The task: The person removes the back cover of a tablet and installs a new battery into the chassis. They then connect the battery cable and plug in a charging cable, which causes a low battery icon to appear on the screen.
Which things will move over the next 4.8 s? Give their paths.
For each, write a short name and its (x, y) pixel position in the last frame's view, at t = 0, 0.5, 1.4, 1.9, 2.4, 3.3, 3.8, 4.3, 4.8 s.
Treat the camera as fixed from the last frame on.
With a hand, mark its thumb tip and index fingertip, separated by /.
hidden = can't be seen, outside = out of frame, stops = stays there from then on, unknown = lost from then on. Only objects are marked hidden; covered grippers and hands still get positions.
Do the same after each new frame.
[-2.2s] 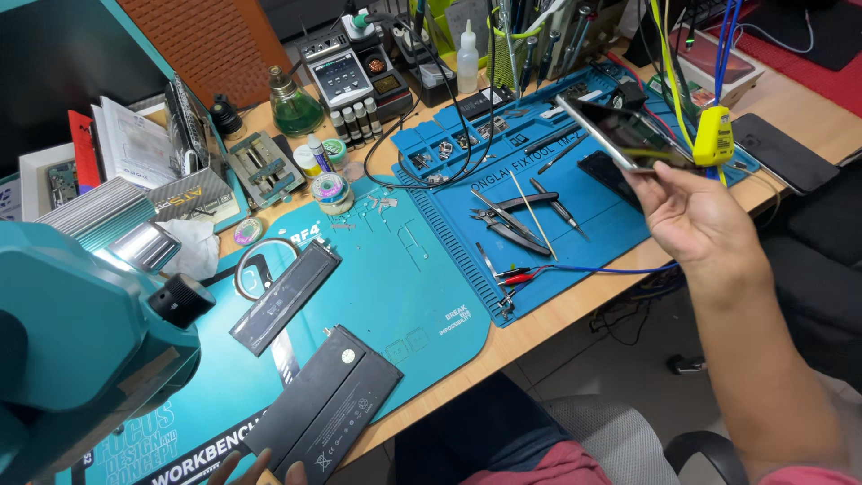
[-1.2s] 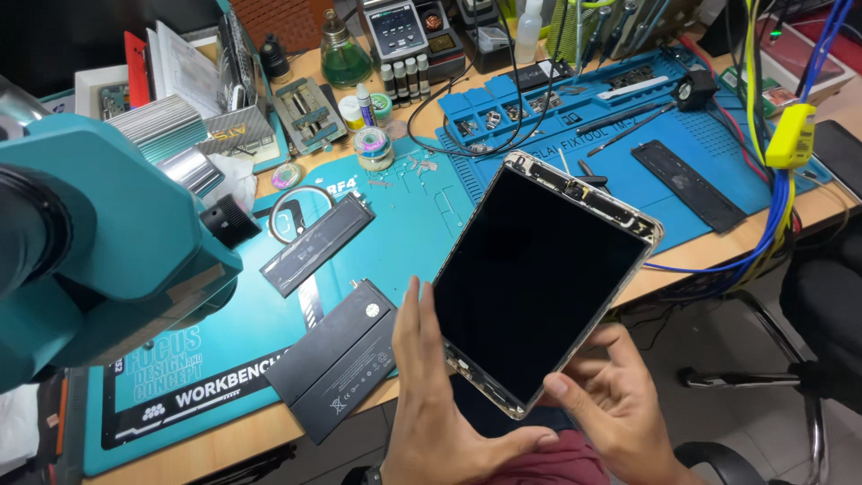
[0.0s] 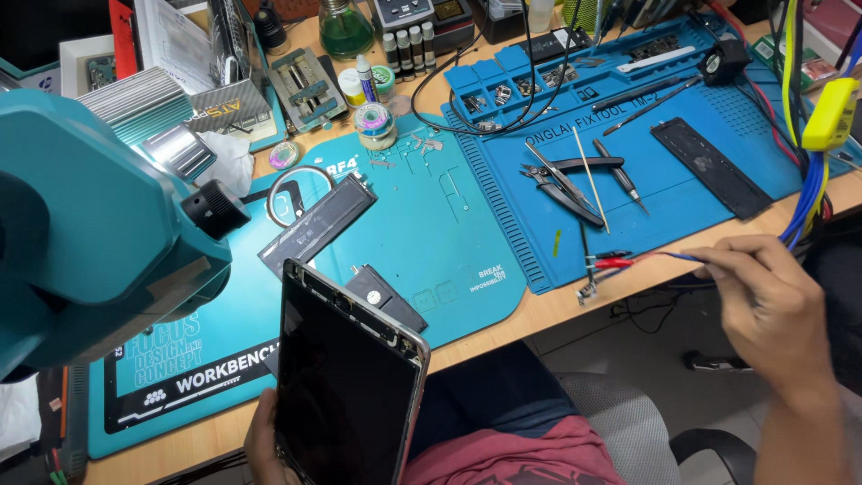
tablet with black screen: (347, 388) (333, 399) (239, 474) (213, 477) (296, 423) (446, 305) (445, 295) (425, 246) (420, 245)
large flat black tablet battery: (370, 307) (370, 307) (348, 338) (346, 334) (446, 286) (646, 239) stops
blue test lead with red and black clips: (646, 256) (695, 386) hidden hidden hidden hidden hidden hidden hidden
left hand: (275, 425)/(271, 397) (268, 470)/(240, 416) outside outside outside/(188, 442) (443, 401)/(406, 261) (473, 380)/(444, 236) (484, 350)/(381, 211) (514, 294)/(353, 215)
right hand: (720, 269)/(695, 257) (714, 355)/(707, 349) (347, 366)/(403, 273) (365, 321)/(390, 282) (491, 269)/(499, 244) (716, 233)/(721, 231) (689, 249)/(727, 222) (515, 345)/(505, 280) (523, 328)/(521, 280)

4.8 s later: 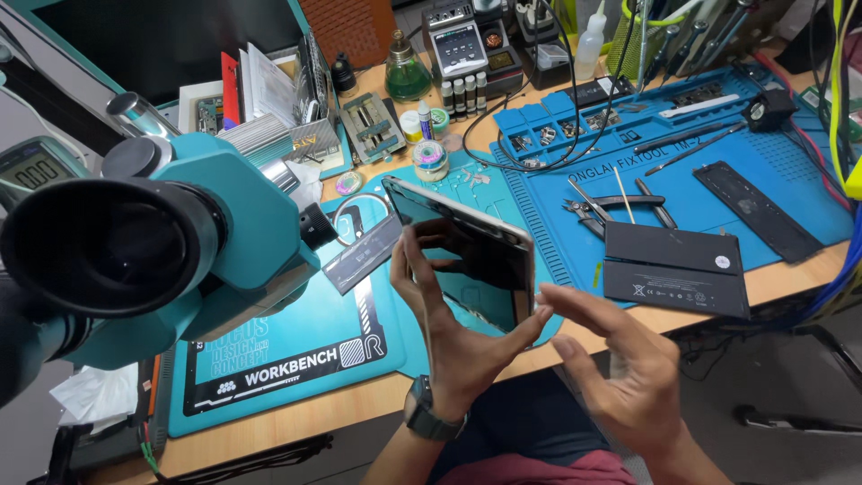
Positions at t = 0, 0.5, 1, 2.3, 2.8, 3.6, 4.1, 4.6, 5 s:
tablet with black screen: (465, 263) (504, 224) (511, 225) (518, 228) (479, 286) (466, 308) stops
metal tweezers: (591, 202) (591, 202) (591, 202) (591, 202) (591, 202) (646, 206) (609, 294) (603, 293) (600, 287)
left hand: (547, 310)/(408, 234) (560, 276)/(439, 215) (565, 271)/(446, 220) (567, 270)/(453, 230) (501, 359)/(474, 229) (497, 380)/(472, 259) (497, 371)/(464, 255) stops
right hand: (555, 341)/(554, 297) (571, 249)/(574, 213) (578, 244)/(585, 212) (557, 241)/(600, 223) (665, 196)/(660, 194) (618, 228)/(628, 213) (582, 315)/(592, 311) stops

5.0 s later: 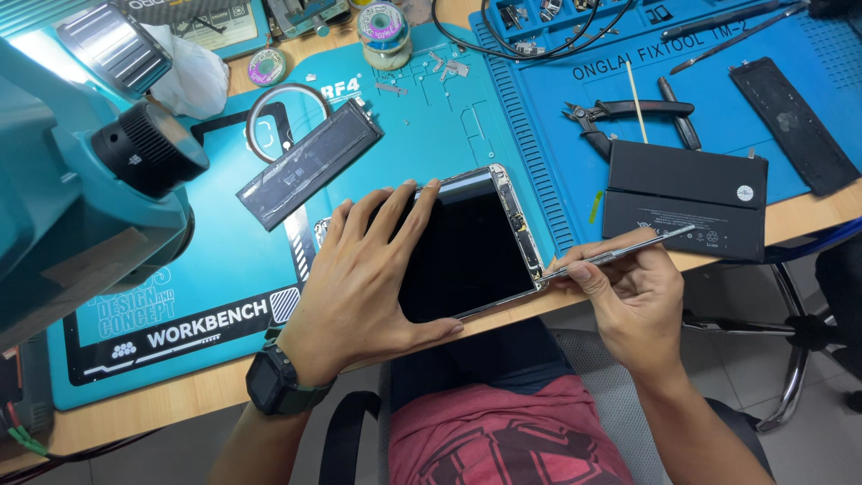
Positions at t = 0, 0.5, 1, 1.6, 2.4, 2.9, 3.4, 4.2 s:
tablet with black screen: (431, 256) (432, 262) (427, 274) (425, 282) (417, 289) (421, 287) (415, 290) (412, 299)
large flat black tablet battery: (684, 199) (684, 199) (684, 199) (685, 209) (704, 199) (707, 182) (754, 158) (429, 229)
metal tweezers: (620, 252) (722, 220) (728, 187) (736, 143) stops
left hand: (468, 337)/(439, 189) (440, 347)/(379, 169) (363, 390)/(265, 208) (359, 396)/(243, 217) (364, 386)/(239, 228) (364, 386)/(246, 224) (362, 386)/(241, 224) (358, 382)/(228, 225)
right hand: (578, 269)/(585, 262) (672, 233)/(667, 224) (788, 140)/(799, 113) (723, 216)/(786, 190) (777, 187)/(816, 173) (743, 197)/(789, 171) (804, 164)/outside (395, 253)/(369, 215)

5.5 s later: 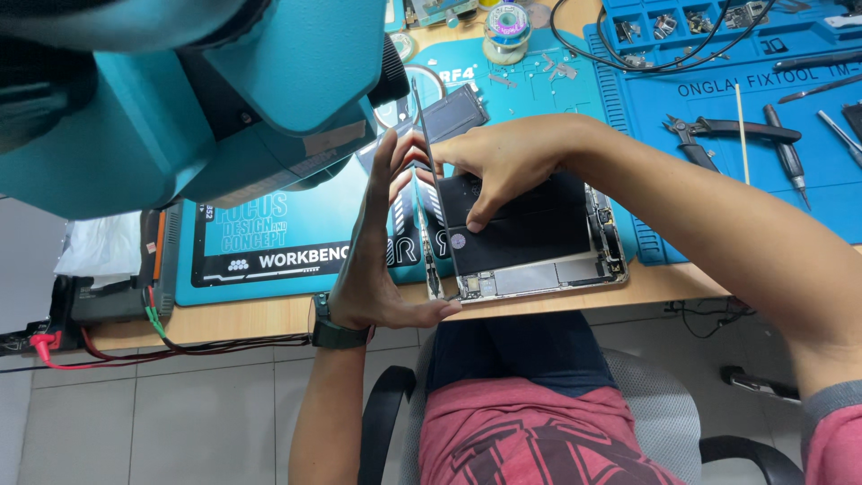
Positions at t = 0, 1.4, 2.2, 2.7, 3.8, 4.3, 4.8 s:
right hand: (477, 238)/(426, 200) (484, 237)/(450, 192) (536, 272)/(529, 235) (477, 300)/(485, 295) (558, 264)/(590, 222) (559, 264)/(589, 217) (565, 254)/(597, 211)

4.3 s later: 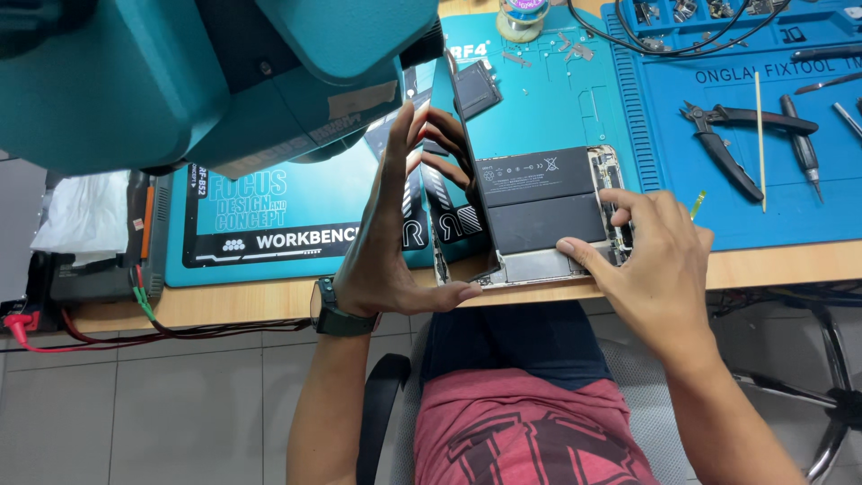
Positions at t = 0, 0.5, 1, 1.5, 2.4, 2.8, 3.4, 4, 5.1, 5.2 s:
right hand: (567, 253)/(600, 206) (575, 243)/(609, 199) (556, 250)/(596, 201) (555, 247)/(595, 199) (478, 314)/(497, 289) (474, 308)/(493, 298) (475, 270)/(495, 290) (478, 269)/(510, 299) (482, 195)/(478, 178) (481, 197)/(486, 183)

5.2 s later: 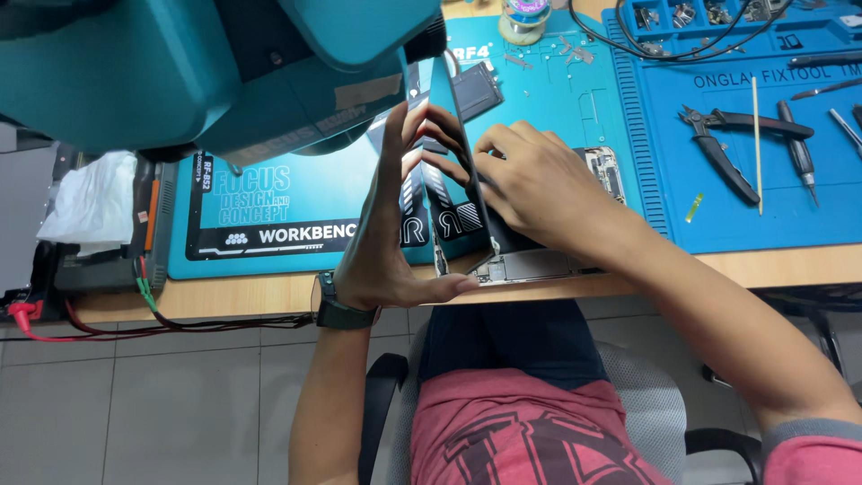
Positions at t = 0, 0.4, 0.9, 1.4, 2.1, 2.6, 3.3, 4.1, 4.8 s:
left hand: (480, 287)/(426, 125) (480, 287)/(420, 121) (480, 290)/(429, 128) (481, 289)/(407, 124) (482, 288)/(409, 125) (482, 288)/(408, 121) (482, 287)/(408, 122) (484, 284)/(415, 123) (482, 282)/(404, 123)
right hand: (483, 196)/(487, 183) (485, 208)/(490, 184) (485, 232)/(494, 188) (468, 200)/(491, 177) (459, 192)/(487, 169) (466, 188)/(484, 169) (472, 189)/(483, 171) (478, 273)/(490, 273) (479, 270)/(489, 273)

